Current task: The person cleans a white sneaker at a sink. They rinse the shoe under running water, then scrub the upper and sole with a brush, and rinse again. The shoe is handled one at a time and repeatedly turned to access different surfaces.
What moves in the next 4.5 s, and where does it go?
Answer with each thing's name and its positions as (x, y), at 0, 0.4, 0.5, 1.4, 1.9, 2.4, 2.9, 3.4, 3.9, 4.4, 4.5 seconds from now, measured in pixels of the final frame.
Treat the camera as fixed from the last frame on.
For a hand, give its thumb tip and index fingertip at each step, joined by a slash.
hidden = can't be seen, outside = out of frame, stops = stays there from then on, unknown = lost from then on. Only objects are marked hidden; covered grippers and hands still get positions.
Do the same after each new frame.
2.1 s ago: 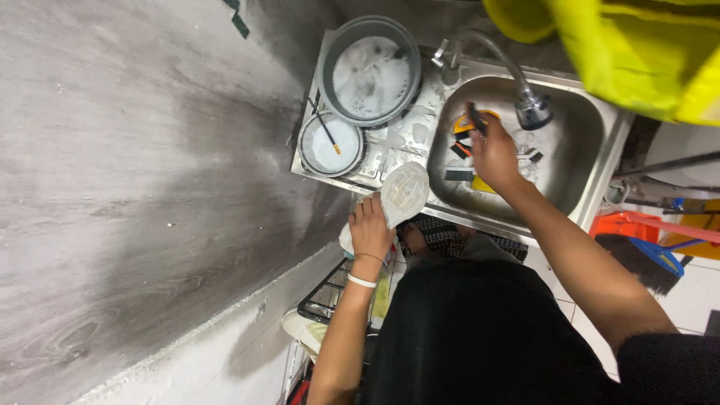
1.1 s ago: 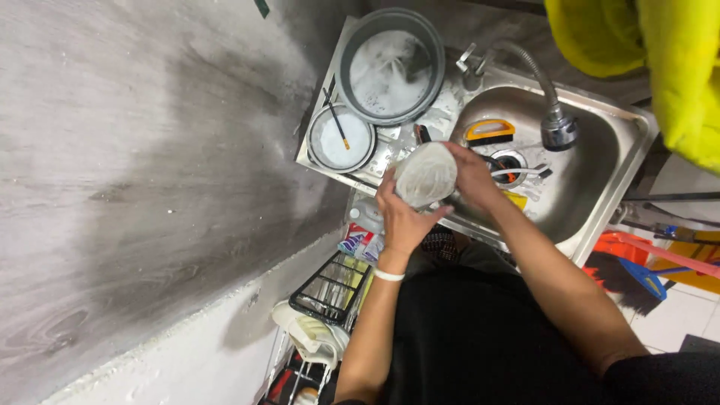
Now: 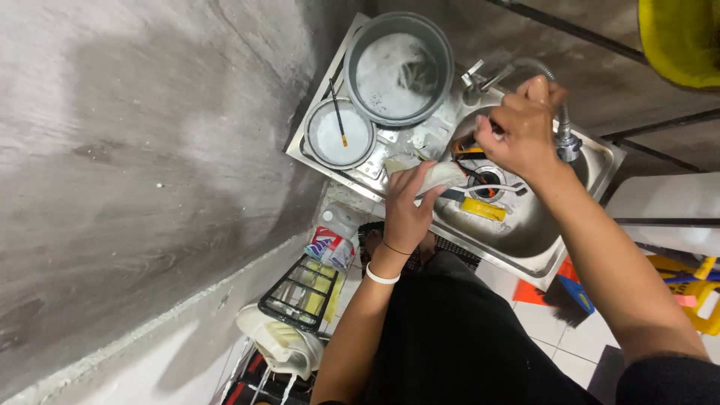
black and orange brush: (493, 132) (465, 162) (463, 160) (471, 168) (490, 152) (470, 162) (476, 173) (484, 146) (481, 151) (472, 175) (495, 157)
left hand: (441, 184)/(438, 164) (445, 184)/(448, 162) (446, 184)/(446, 162) (461, 191)/(457, 170) (469, 192)/(462, 167) (472, 190)/(462, 170) (474, 184)/(460, 164) (473, 183)/(459, 164) (469, 185)/(456, 165) (467, 188)/(458, 161) (470, 185)/(460, 160)
right hand: (484, 115)/(498, 129) (477, 136)/(492, 139) (468, 137)/(486, 145) (476, 139)/(488, 143) (474, 140)/(488, 146) (470, 145)/(493, 146) (485, 137)/(503, 135) (481, 128)/(502, 134) (483, 136)/(501, 136) (496, 153)/(508, 157) (504, 143)/(519, 154)

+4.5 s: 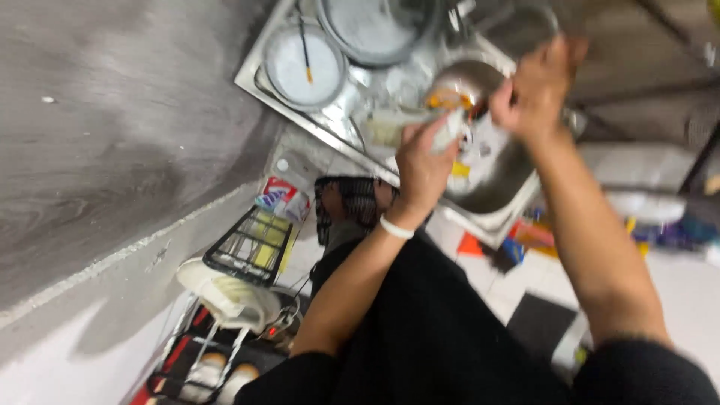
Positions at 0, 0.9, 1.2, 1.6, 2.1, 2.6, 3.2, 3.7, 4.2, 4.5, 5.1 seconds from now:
white sneaker: (408, 126) (398, 125) (397, 123) (395, 126) (404, 133) (400, 134) (408, 136) (399, 122) (401, 122) (402, 123) (368, 115)
black and orange brush: (486, 107) (474, 105) (474, 100) (455, 126) (469, 100) (458, 114) (465, 113) (465, 115) (454, 126) (466, 118) (500, 213)
left hand: (454, 137)/(448, 108) (441, 136)/(433, 107) (441, 127)/(429, 105) (443, 139)/(438, 108) (448, 142)/(438, 120) (450, 145)/(434, 125) (454, 145)/(440, 125) (443, 140)/(436, 115) (440, 133)/(429, 108) (439, 130)/(425, 109) (441, 96)/(439, 91)
right hand: (498, 91)/(513, 105) (497, 95)/(505, 110) (494, 84)/(508, 95) (474, 83)/(490, 87) (459, 82)/(477, 90) (458, 90)/(476, 93) (464, 86)/(487, 92) (476, 99)/(497, 108) (478, 104)/(491, 118) (499, 90)/(503, 110) (515, 208)/(497, 229)

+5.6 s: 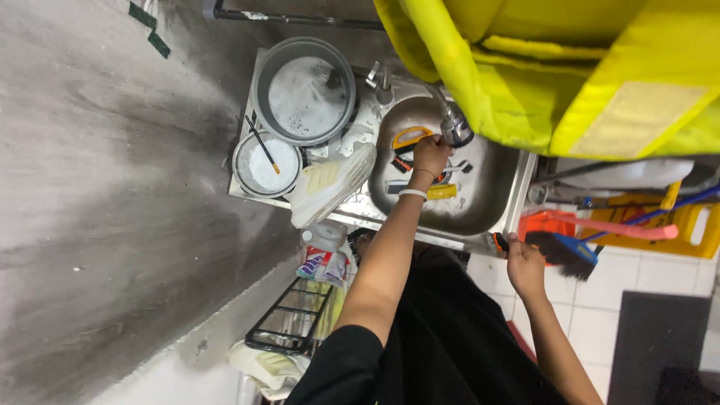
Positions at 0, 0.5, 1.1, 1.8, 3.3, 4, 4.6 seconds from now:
black and orange brush: (502, 243) (531, 233) (530, 225) (544, 241) (334, 80) (379, 164) (366, 137)
left hand: (446, 142)/(448, 147) (452, 143)/(451, 142) (463, 144)/(459, 146) (468, 143)/(462, 145) (335, 200)/(330, 177) (328, 192)/(331, 175) (335, 192)/(329, 169)
right hand: (512, 238)/(505, 259) (539, 225)/(526, 248) (538, 220)/(528, 238) (552, 238)/(539, 254) (329, 89)/(326, 82) (377, 165)/(382, 168) (322, 85)/(317, 83)

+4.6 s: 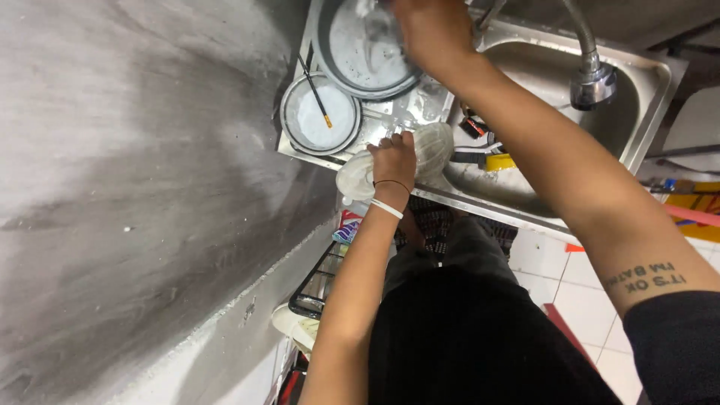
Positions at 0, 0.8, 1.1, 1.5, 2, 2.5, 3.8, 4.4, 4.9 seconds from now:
black and orange brush: (458, 96) (443, 49) (462, 130) (439, 117) (462, 138) (455, 135) (451, 139) (444, 137) (457, 155)
left hand: (405, 161)/(402, 134) (410, 187)/(397, 142) (405, 182)/(398, 145) (400, 181)/(398, 144) (399, 162)/(399, 147) (403, 176)/(400, 137) (402, 181)/(400, 130) (395, 162)/(395, 154) (400, 157)/(398, 148)
right hand: (417, 23)/(412, 19) (444, 49)/(454, 44) (457, 132)/(463, 128) (434, 116)/(442, 123) (459, 140)/(467, 147) (454, 137)/(460, 138) (445, 137)/(460, 147) (439, 140)/(455, 143) (454, 150)/(461, 160)

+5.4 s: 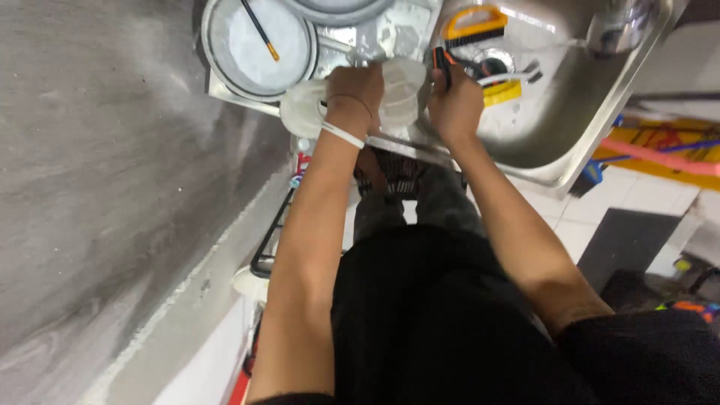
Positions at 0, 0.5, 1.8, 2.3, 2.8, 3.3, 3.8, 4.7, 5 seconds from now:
white sneaker: (357, 98) (363, 109) (371, 105) (373, 105) (379, 98) (405, 118) (406, 119) (379, 87) (371, 88)
black and orange brush: (442, 69) (435, 113) (444, 85) (437, 96) (429, 123) (583, 85) (545, 66) (456, 35) (441, 39)
left hand: (369, 122)/(369, 80) (374, 137)/(368, 103) (381, 131)/(378, 81) (381, 128)/(376, 79) (371, 128)/(379, 69) (380, 142)/(381, 69) (392, 143)/(360, 100) (384, 128)/(350, 89) (385, 128)/(353, 100)
right hand: (438, 72)/(446, 80) (433, 108)/(439, 116) (438, 82)/(443, 87) (436, 92)/(440, 105) (422, 124)/(431, 133) (566, 85)/(577, 57) (520, 68)/(524, 42) (438, 33)/(441, 53) (422, 33)/(425, 54)

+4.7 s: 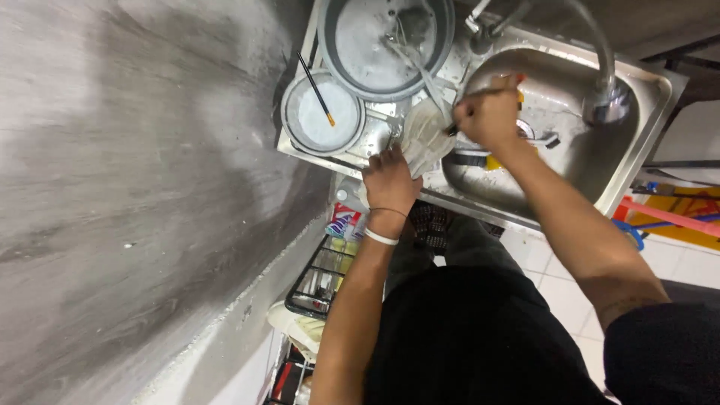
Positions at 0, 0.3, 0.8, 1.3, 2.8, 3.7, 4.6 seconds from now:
white sneaker: (419, 144) (412, 145) (409, 156) (395, 167) (398, 154) (398, 154) (393, 151)
black and orange brush: (481, 108) (469, 110) (422, 20) (427, 24) (507, 176) (506, 170) (375, 33)
white shoelaces: (414, 62) (414, 62) (414, 62) (414, 62) outside outside outside
left hand: (420, 178)/(393, 146) (420, 178)/(396, 154) (419, 179)/(390, 149) (398, 171)/(390, 149) outside (370, 71)/(377, 53) (400, 165)/(390, 133)
right hand: (467, 106)/(469, 121) (454, 106)/(456, 121) (420, 18)/(432, 27) (429, 31)/(438, 34) (514, 187)/(512, 182) (513, 177)/(511, 169) (368, 30)/(373, 36)

